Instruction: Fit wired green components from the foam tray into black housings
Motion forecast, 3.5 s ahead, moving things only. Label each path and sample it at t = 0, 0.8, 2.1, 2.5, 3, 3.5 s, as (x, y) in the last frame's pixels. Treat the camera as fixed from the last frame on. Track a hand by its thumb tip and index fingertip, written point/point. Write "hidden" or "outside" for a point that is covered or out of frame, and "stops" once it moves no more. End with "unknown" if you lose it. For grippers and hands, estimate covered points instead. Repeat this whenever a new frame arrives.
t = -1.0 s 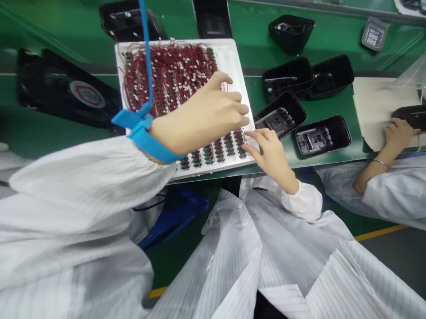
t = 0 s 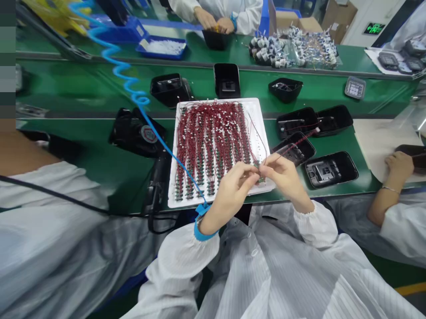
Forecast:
green component with red wire: (259, 170) (289, 183) (311, 174) (313, 173) (311, 176) (309, 176)
left hand: (258, 174)/(258, 175) (225, 165)/(226, 158) (309, 189)/(309, 179) stops
right hand: (257, 167)/(261, 171) (290, 178)/(298, 180) (311, 173)/(308, 175) (312, 170)/(312, 173) (338, 181)/(335, 179) (332, 185)/(323, 183)

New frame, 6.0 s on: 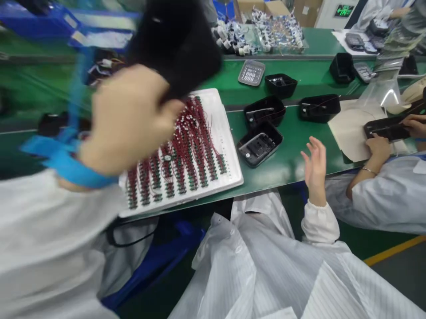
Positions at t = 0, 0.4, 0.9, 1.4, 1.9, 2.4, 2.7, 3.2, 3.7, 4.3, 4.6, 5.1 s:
black plastic housing: (174, 46) (298, 159) (308, 155) (301, 155) (301, 155) (301, 155) (301, 152) (305, 150) (305, 151) (303, 152) (303, 149) (303, 145)
green component with red wire: (167, 159) (167, 159) (172, 153) (247, 196) (270, 182) (286, 183) (292, 160) (289, 159) (289, 158) (286, 161) stops
left hand: (200, 121)/(201, 108) (279, 184)/(280, 187) (168, 156)/(174, 152) (248, 200)/(251, 193) (273, 189)/(275, 179) (278, 189)/(289, 178) (280, 176)/(286, 169) (286, 177)/(293, 176) (290, 176)/(289, 161) (289, 177)/(287, 161) (288, 176)/(287, 161) (285, 174)/(286, 162)
right hand: (312, 149)/(309, 138) (330, 169)/(321, 151) (323, 163)/(329, 147) (296, 179)/(293, 171) (274, 186)/(270, 187) (284, 179)/(281, 183) (292, 159)/(292, 159) (293, 159)/(288, 160) (292, 159)/(290, 161) (314, 161)/(313, 162) (310, 160)/(307, 166) (310, 159)/(307, 164)

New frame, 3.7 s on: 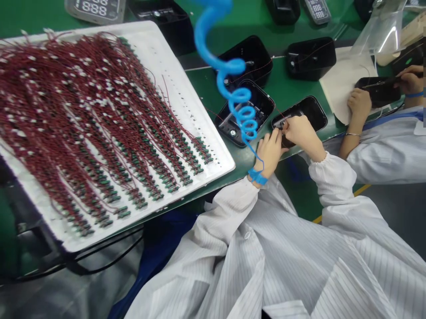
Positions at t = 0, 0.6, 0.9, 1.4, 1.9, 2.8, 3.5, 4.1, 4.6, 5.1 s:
black plastic housing: (300, 120) (297, 122) (295, 121) (293, 119) (293, 119) (293, 118) (304, 104) (373, 93) stops
black plastic housing: hidden hidden hidden hidden hidden hidden outside outside outside (244, 62)
left hand: (284, 149)/(282, 133) (284, 151)/(279, 133) (282, 150)/(279, 134) (279, 148)/(278, 134) (281, 144)/(277, 135) (281, 147)/(281, 133) (294, 134)/(296, 109) (192, 160)/(180, 143) (197, 166)/(202, 151) (185, 168)/(202, 160)
right hand: (285, 130)/(282, 133) (311, 130)/(308, 131) (306, 130)/(301, 136) (306, 128)/(301, 134) (305, 127)/(298, 135) (305, 127)/(299, 134) (312, 114)/(306, 116) (273, 98)/(268, 96) (197, 10)/(196, 0) unknown

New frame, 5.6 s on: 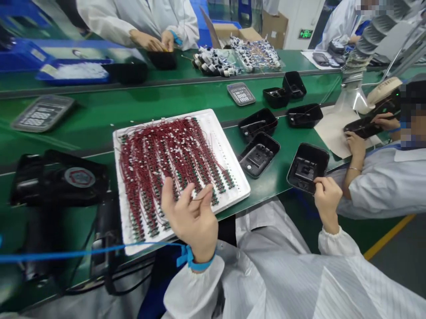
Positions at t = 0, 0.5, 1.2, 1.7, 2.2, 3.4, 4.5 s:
black plastic housing: (308, 168) (297, 154) stops
green component with red wire: (202, 197) (272, 200) (277, 198) (288, 201) (291, 166) stops
left hand: (210, 194)/(199, 185) (270, 204)/(273, 187) (273, 203)/(272, 193) (289, 202)/(284, 206) (289, 179)/(288, 172) (288, 175)/(288, 170) (288, 175)/(289, 171)
right hand: (320, 181)/(313, 183) (305, 168)/(306, 158) (277, 194)/(276, 196) (292, 195)/(287, 199) (295, 165)/(292, 166) (296, 163)/(291, 164) (293, 162)/(292, 165)

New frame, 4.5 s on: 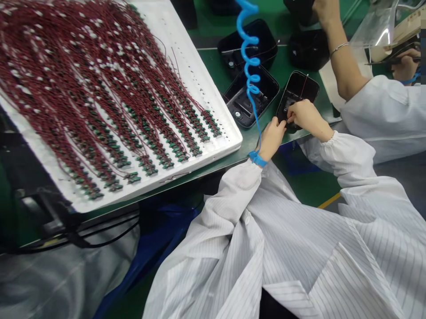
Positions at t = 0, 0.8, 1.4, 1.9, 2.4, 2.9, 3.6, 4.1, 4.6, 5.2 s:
black plastic housing: (297, 100) (297, 93) (298, 91) (298, 89) (311, 68) (317, 53) stops
black plastic housing: hidden hidden hidden hidden outside outside outside (310, 75) (293, 119) (291, 111)
left hand: (283, 129)/(284, 126) (287, 128)/(286, 117) (287, 126)/(284, 116) (286, 118)/(283, 122) (290, 121)/(303, 106) (132, 146)/(119, 132) (113, 157)/(124, 141) (142, 156)/(146, 158) (200, 129)/(211, 130) (220, 120)/(211, 136)
right hand: (289, 116)/(287, 119) (295, 116)/(286, 117) (294, 119)/(282, 118) (295, 120)/(282, 120) (293, 97)/(290, 86) (262, 17)/(253, 8) outside (317, 88)/(307, 89) (303, 127)/(297, 127) (302, 123)/(299, 114)

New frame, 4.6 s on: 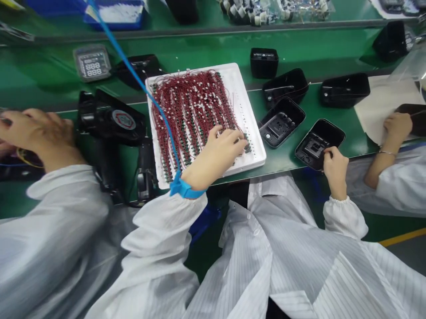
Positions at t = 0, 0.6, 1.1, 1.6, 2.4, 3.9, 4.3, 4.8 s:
black plastic housing: (319, 144) (317, 138) (316, 139) (316, 139) (316, 139) (318, 133) stops
green component with red wire: (247, 148) (249, 147) (251, 145) (265, 177) (289, 175) (305, 151) (303, 153) (299, 151)
left hand: (237, 147)/(245, 148) (252, 142)/(243, 152) (244, 147)/(241, 156) (258, 183)/(264, 194) (285, 176)/(291, 178) (299, 161)/(301, 151) (299, 159)/(300, 151) (297, 163)/(300, 152)
right hand: (328, 153)/(322, 152) (326, 150)/(325, 141) (307, 163)/(302, 161) (257, 185)/(250, 173) (290, 175)/(286, 176) (304, 145)/(308, 145) (313, 155)/(303, 154) (308, 155)/(299, 152)

